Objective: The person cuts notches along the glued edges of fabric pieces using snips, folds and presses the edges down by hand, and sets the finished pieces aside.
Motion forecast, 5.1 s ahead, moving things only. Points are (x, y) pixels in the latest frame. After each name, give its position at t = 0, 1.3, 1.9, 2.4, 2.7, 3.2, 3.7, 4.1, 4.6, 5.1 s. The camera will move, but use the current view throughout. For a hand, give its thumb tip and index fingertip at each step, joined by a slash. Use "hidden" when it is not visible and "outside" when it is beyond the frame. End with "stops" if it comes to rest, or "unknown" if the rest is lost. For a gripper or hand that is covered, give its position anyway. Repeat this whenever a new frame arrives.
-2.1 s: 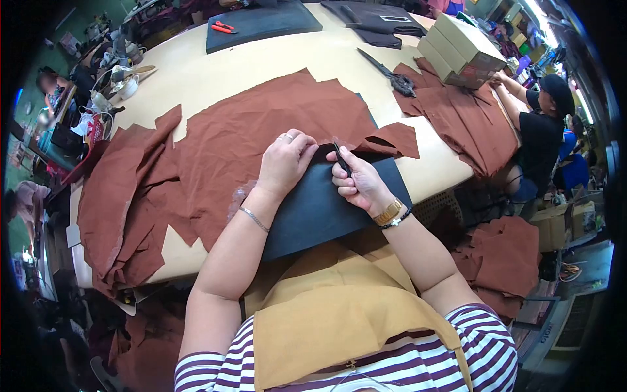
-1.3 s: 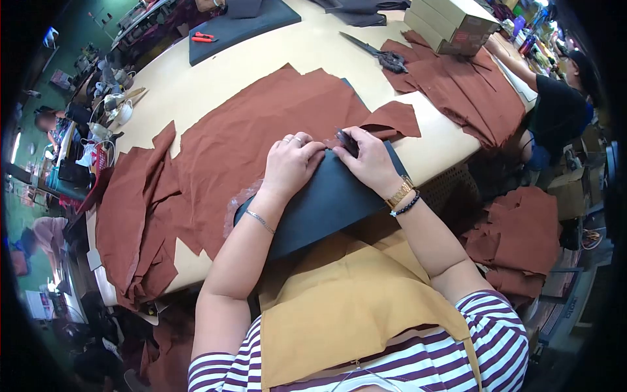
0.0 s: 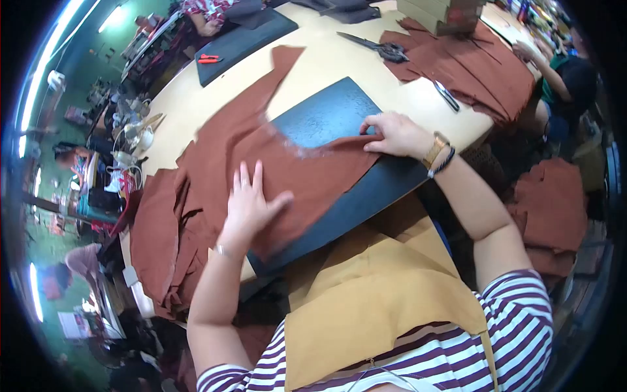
rust-brown fabric piece: (269, 176) (303, 209) (303, 211) (298, 214) (295, 216) (290, 214) (300, 206) (336, 186) (339, 194) (334, 200)
left hand: (291, 200)/(256, 166) (314, 164)/(318, 159) (304, 169)/(314, 163) (284, 169)/(293, 163) (282, 168)/(290, 163) (278, 167)/(286, 163) (264, 189)/(254, 177) (345, 229)/(314, 188) (302, 172)/(303, 165) (296, 187)/(297, 176)
right hand: (370, 148)/(368, 133) (351, 146)/(339, 148) (345, 162)/(333, 154) (334, 170)/(322, 160) (334, 168)/(316, 159) (320, 165)/(296, 160) (359, 156)/(358, 151) (339, 123)/(330, 115) (333, 136)/(318, 132) (324, 167)/(311, 144)

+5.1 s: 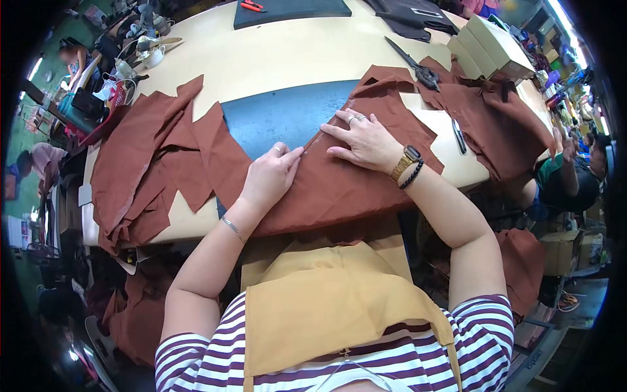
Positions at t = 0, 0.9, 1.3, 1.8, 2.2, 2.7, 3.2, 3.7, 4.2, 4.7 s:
rust-brown fabric piece: (328, 186) (311, 199) (306, 202) (303, 200) (298, 199) (297, 200) (296, 202) (294, 199) (293, 199) (291, 203)
left hand: (296, 159)/(301, 149) (283, 169)/(285, 163) (270, 175)/(268, 171) (255, 178)/(262, 174) (252, 177)/(260, 177) (251, 178)/(262, 174) (251, 177)/(259, 176) (245, 177)/(254, 175) (241, 175)/(245, 174) (240, 175)/(243, 173)
right hand: (330, 151)/(326, 125) (305, 183)/(302, 151) (298, 196)/(294, 160) (287, 209)/(282, 168) (284, 214)/(280, 164) (285, 215)/(280, 167) (285, 217)/(276, 170) (285, 217)/(275, 171) (282, 220)/(271, 171) (276, 225)/(264, 173)

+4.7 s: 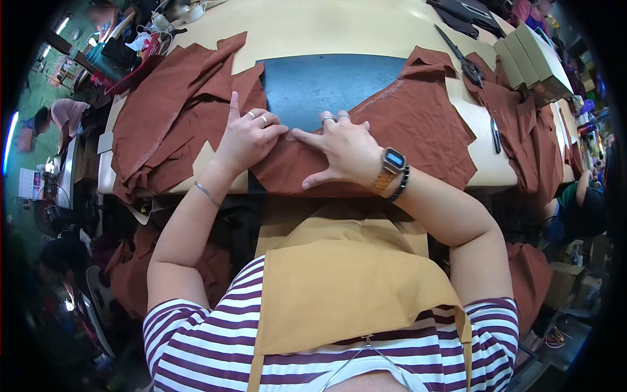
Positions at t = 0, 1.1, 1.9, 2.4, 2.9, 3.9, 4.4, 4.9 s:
small black thread snips: (496, 136) (496, 136) (496, 136) (496, 136) (496, 136) (495, 134) (391, 120) (412, 112)
rust-brown fabric piece: (328, 167) (288, 166) (138, 286) (145, 263) stops
rust-brown fabric piece: (162, 98) (162, 98) (162, 98) (162, 98) (164, 98) (366, 45) (383, 64) (381, 63)
left hand: (277, 132)/(280, 130) (204, 168)/(211, 159) (77, 254)/(79, 262) (122, 171)/(112, 168) (230, 28)/(224, 35) (280, 90)/(262, 70) (341, 151)/(350, 142) (343, 80)/(346, 86)
right hand: (308, 188)/(303, 133) (297, 178)/(294, 126) (365, 112)/(362, 105) (363, 114)/(363, 106) (371, 108)/(372, 97) (493, 141)/(498, 137) (368, 126)/(369, 122) (396, 108)/(393, 113)

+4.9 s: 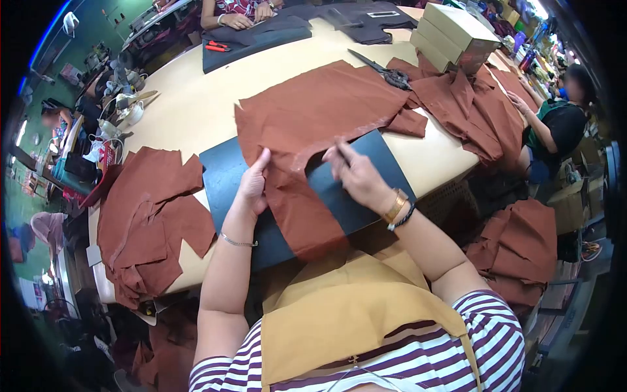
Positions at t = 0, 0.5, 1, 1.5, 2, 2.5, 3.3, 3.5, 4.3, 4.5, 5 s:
small black thread snips: (343, 157) (325, 173) (320, 168) (319, 168) (320, 170) (318, 171) (386, 124) (408, 137) (331, 136) stops
rust-brown fabric piece: (309, 113) (302, 111) (307, 114) (304, 114) (304, 115) (304, 114) (271, 106) (273, 111) (245, 132) stops
left hand: (276, 149)/(283, 151) (278, 159)/(283, 152) (284, 161)/(292, 163) (282, 161)/(290, 162) (282, 162)/(289, 162) (283, 163)/(293, 166) (309, 145)/(305, 121) (297, 155)/(281, 135) (293, 131)/(289, 132) stops
right hand: (329, 158)/(329, 162) (317, 158)/(309, 174) (316, 153)/(306, 170) (315, 155)/(307, 172) (314, 157)/(306, 174) (314, 156)/(306, 173) (388, 130)/(383, 116) (404, 141)/(406, 131) (329, 123)/(317, 136) stops

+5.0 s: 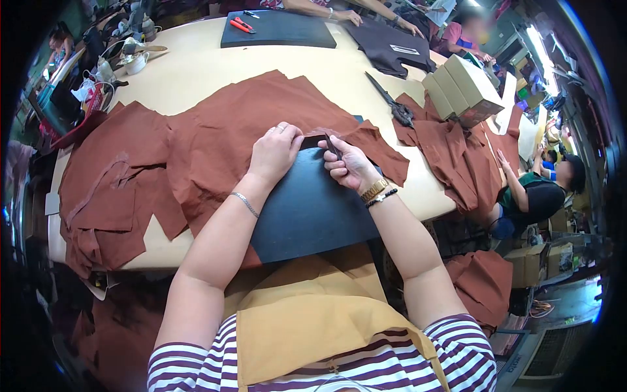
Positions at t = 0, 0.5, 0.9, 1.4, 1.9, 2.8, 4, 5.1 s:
small black thread snips: (333, 148) (333, 151) (342, 159) (424, 170) (418, 167) stops
rust-brown fabric piece: (245, 120) (244, 119) (255, 113) (264, 106) (246, 142) (258, 190) (264, 204) (262, 203)
left hand: (301, 137)/(296, 137) (298, 137)/(294, 137) (300, 142)/(295, 139) (272, 174)/(275, 134) (261, 177)/(253, 132) (337, 199)/(323, 176) (290, 167)/(300, 168) (282, 158)/(284, 155)
right hand: (333, 136)/(322, 144) (332, 138)/(320, 148) (344, 141)/(331, 147) (401, 158)/(407, 149) (347, 188)/(353, 162) (340, 181)/(334, 175) (324, 194)/(322, 181) (323, 184)/(311, 172)

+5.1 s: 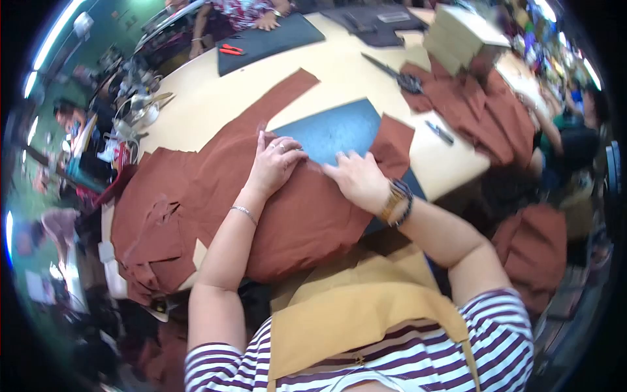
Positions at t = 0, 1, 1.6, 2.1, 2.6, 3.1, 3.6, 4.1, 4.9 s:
rust-brown fabric piece: (289, 206) (335, 208) (332, 207) (324, 216) (331, 219) (331, 225) (325, 227) stops
left hand: (298, 160)/(300, 157) (339, 234)/(313, 195) (305, 180)/(309, 172) (297, 186)/(303, 180) (316, 189)/(318, 182) (295, 204)/(301, 196) (282, 207)/(285, 204) (274, 212)/(280, 208) (257, 207)/(260, 209)
right hand: (340, 175)/(327, 166) (357, 147)/(355, 136) (340, 164)/(333, 153) (319, 202)/(318, 166) (329, 200)/(327, 176) (322, 217)/(317, 186) (311, 227)/(309, 192) (304, 233)/(295, 201) (295, 237)/(284, 203)

